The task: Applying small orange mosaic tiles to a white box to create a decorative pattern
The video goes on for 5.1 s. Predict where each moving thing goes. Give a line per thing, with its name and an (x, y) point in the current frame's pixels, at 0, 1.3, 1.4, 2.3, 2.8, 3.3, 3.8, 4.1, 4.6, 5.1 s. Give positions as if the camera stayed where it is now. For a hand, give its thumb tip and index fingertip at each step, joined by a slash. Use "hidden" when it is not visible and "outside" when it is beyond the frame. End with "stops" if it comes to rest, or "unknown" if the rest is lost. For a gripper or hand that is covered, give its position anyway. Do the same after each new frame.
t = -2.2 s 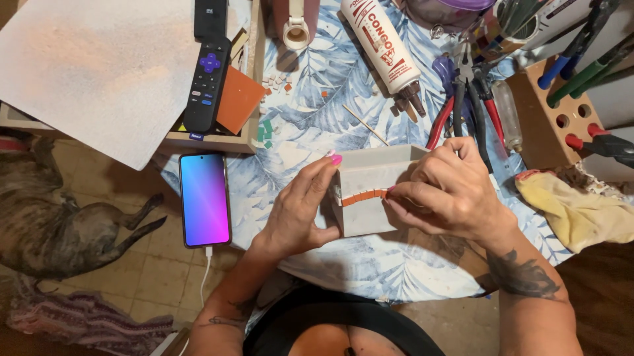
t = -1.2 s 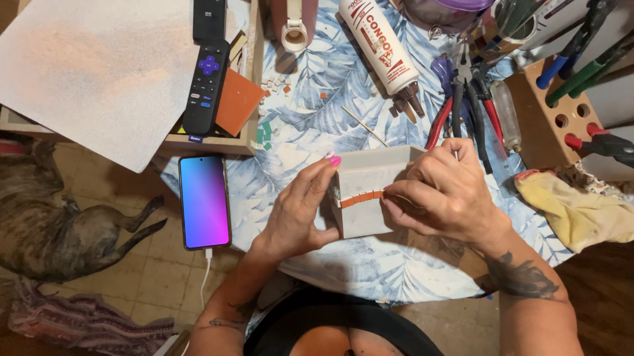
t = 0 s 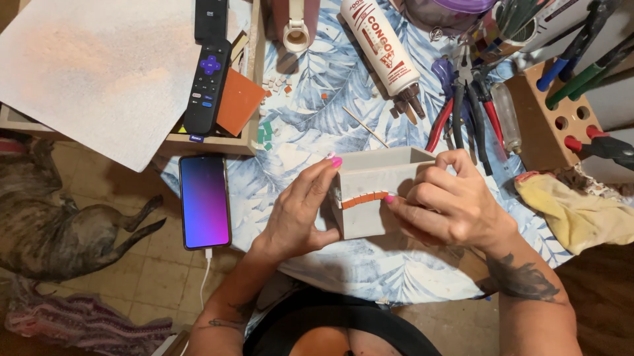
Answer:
white open-top box: (379, 193) (391, 193) (393, 194) (394, 203) (393, 196) (392, 195) stops
small orange mosaic tile: hidden hidden hidden hidden (432, 122) (438, 212) (435, 214) (434, 211) (433, 207) (402, 197)
left hand: (346, 219)/(334, 164) (345, 226)/(332, 166) (345, 229)/(331, 165) (343, 233)/(332, 169) (343, 227)/(337, 164) (355, 225)/(344, 163) (354, 225)/(341, 164) stops
right hand: (389, 209)/(392, 199) (276, 106)/(273, 90) (267, 102)/(269, 86) (270, 98)/(279, 88) (439, 128)/(435, 119) (430, 213)/(475, 192) (433, 209)/(430, 211) (433, 212)/(437, 212) (433, 212)/(437, 205) (405, 194)/(409, 193)

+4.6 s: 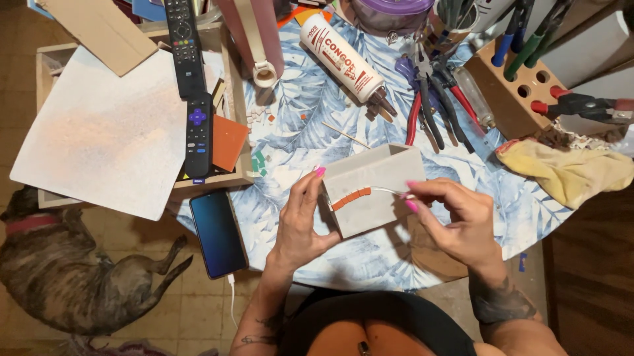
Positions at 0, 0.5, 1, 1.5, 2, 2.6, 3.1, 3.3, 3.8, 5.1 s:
small orange mosaic tile: (404, 196) (375, 193) stops
right hand: (407, 200)/(407, 194) (378, 189)/(380, 189) (381, 194)/(386, 186) (379, 192)/(383, 188) (379, 191)/(383, 188) (378, 191)/(383, 187) (381, 195)/(386, 189) (380, 198)/(382, 195) stops

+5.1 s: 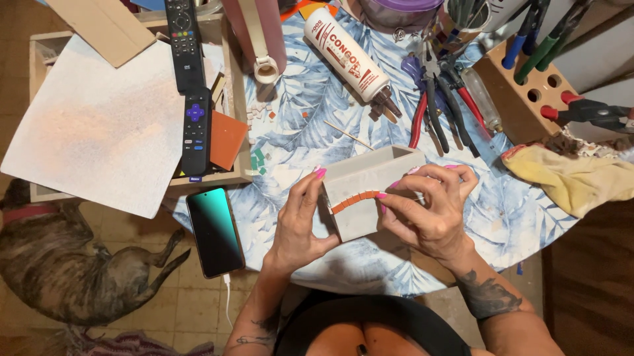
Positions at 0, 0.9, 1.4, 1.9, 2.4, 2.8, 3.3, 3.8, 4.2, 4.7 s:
small orange mosaic tile: hidden hidden hidden hidden hidden (394, 211) (395, 211) (390, 197) (388, 194) (387, 193)
left hand: (348, 226)/(323, 174) (339, 231)/(317, 179) (335, 236)/(318, 178) (351, 235)/(324, 179) (355, 231)/(325, 176) (350, 227)/(324, 173) stops
right hand: (381, 201)/(383, 200) (253, 148)/(260, 129) (265, 128)/(272, 123) (456, 154)/(445, 143) (412, 220)/(414, 214) (389, 212)/(399, 203) (393, 216)/(404, 211) (391, 199)/(397, 195) stops

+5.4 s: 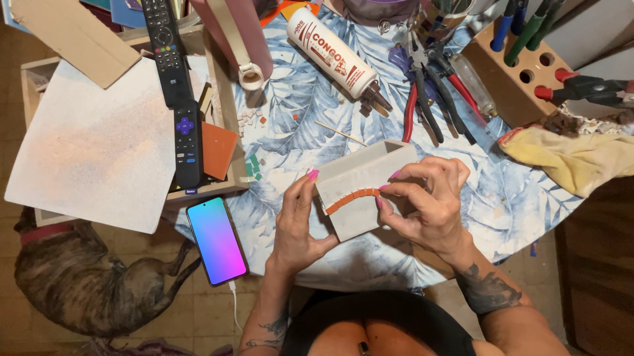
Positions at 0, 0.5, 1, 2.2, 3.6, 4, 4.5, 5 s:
small orange mosaic tile: hidden hidden hidden hidden hidden (417, 135) (428, 164) (394, 194)
left hand: (347, 225)/(314, 175) (347, 225)/(314, 175) (346, 224)/(314, 175) (339, 231)/(313, 182) (331, 239)/(308, 185) (339, 233)/(314, 181) (345, 230)/(315, 179) (343, 226)/(317, 176)
right hand: (379, 194)/(386, 191) (379, 194)/(385, 191) (379, 194)/(385, 191) (393, 180)/(403, 160) (365, 137)/(362, 124) (424, 136)/(419, 130) (428, 174)/(435, 156) (393, 194)/(399, 192)

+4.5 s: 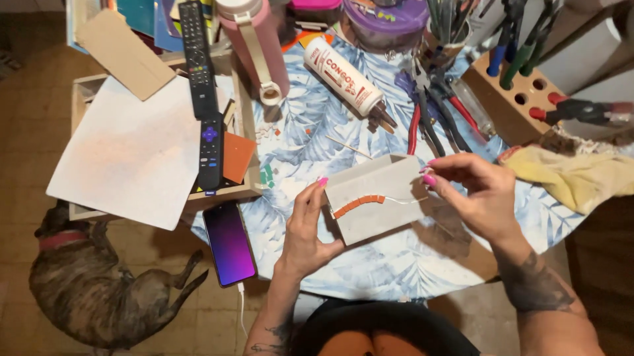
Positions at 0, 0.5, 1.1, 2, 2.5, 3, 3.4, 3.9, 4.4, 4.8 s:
small orange mosaic tile: (427, 171) (394, 199) (392, 201) stops
right hand: (427, 180)/(433, 164) (394, 198)/(400, 195) (390, 199)/(396, 198) (391, 198)/(396, 197) (391, 198)/(396, 198) (393, 198)/(397, 197) (392, 198)/(397, 198) (392, 198)/(396, 198) (387, 202)/(397, 196) (386, 199)/(396, 195)

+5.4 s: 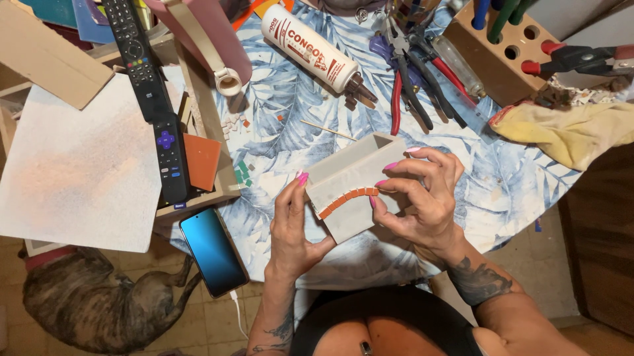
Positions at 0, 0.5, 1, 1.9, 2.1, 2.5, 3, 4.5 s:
left hand: (338, 225)/(303, 180) (338, 225)/(303, 179) (338, 224)/(303, 179) (339, 232)/(303, 186) (335, 230)/(302, 185) (324, 234)/(295, 183) (328, 236)/(295, 190) (345, 228)/(307, 181)
right hand: (371, 192)/(382, 188) (372, 195)/(383, 189) (376, 192)/(385, 189) (360, 123)/(354, 107) (287, 124)/(278, 115) (227, 140)/(225, 130) (227, 135)/(228, 126) (411, 215)/(412, 213)

